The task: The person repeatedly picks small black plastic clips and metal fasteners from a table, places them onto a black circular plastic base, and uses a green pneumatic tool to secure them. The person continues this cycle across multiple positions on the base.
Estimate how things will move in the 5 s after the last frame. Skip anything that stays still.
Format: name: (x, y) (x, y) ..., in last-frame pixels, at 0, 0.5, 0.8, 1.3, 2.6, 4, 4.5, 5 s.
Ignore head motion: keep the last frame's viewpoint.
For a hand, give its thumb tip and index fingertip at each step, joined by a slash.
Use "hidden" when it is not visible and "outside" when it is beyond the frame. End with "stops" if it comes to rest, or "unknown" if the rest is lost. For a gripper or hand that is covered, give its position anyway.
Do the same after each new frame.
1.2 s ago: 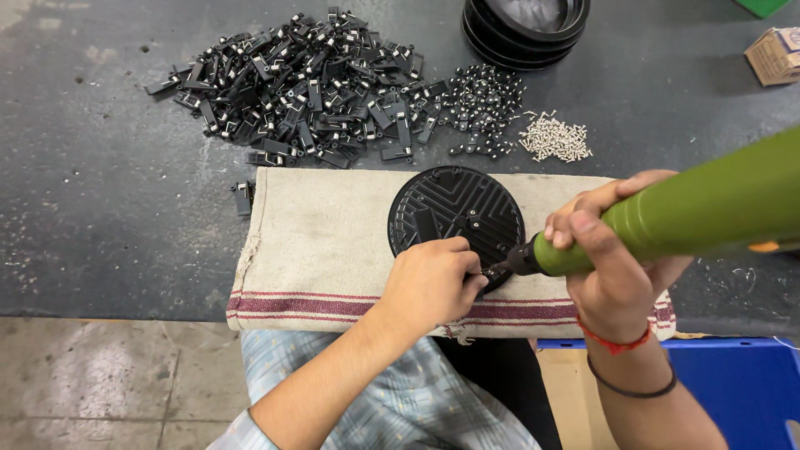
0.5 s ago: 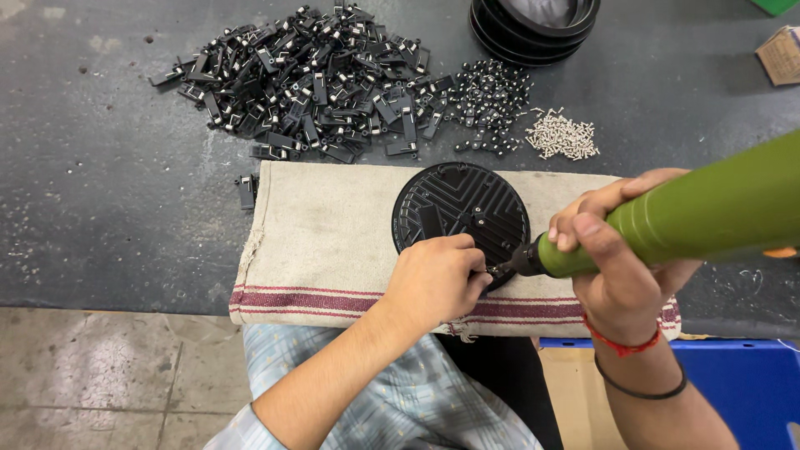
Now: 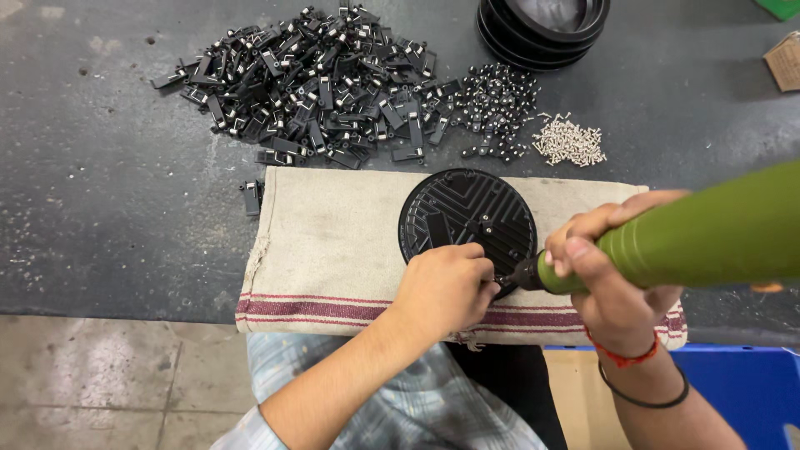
green pneumatic screwdriver: (688, 235) (713, 185) (797, 192) outside (770, 205) (685, 229) (665, 245) (656, 211)
left hand: (493, 290)/(480, 288) (480, 282)/(484, 272) (481, 216)/(484, 208) (528, 168)/(523, 171) (484, 285)/(483, 268) (495, 300)/(477, 244) stops
right hand: (580, 240)/(623, 220) (568, 232)/(609, 202) (684, 207)/(737, 175) (733, 197)/(792, 165) (623, 237)/(670, 206) (564, 245)/(610, 218) (538, 255)/(580, 230) (530, 246)/(569, 217)

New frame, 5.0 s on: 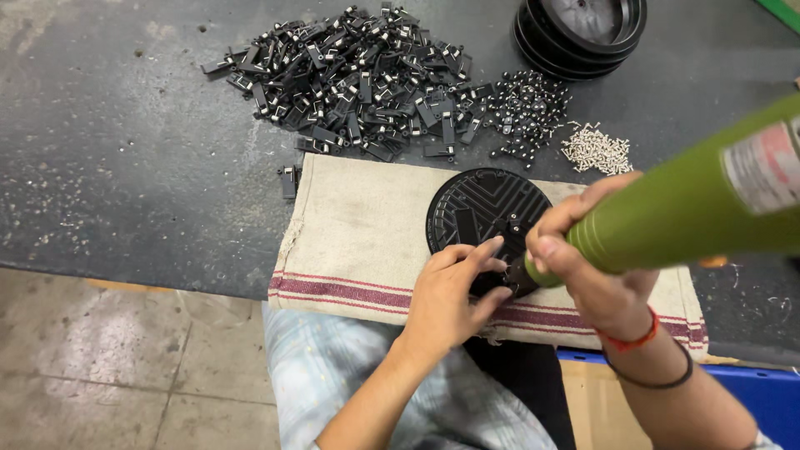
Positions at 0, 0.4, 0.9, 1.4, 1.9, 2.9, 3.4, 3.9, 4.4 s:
green pneumatic screwdriver: (675, 206) (708, 200) (716, 212) (695, 224) (694, 225) (705, 222) (704, 225) (701, 225) (685, 224)
left hand: (505, 295)/(499, 237) (497, 286)/(499, 249) (495, 281)/(493, 268) (503, 297)/(498, 242) (503, 295)/(500, 243) (506, 297)/(508, 287) (500, 274)/(498, 264) (502, 292)/(499, 247) (505, 293)/(501, 246)
right hand: (549, 236)/(590, 209) (596, 224)/(644, 186) (606, 232)/(651, 208) (583, 242)/(627, 216) (582, 240)/(624, 214) (596, 235)/(644, 210) (594, 238)/(640, 214) (598, 233)/(647, 204) (585, 235)/(628, 210)

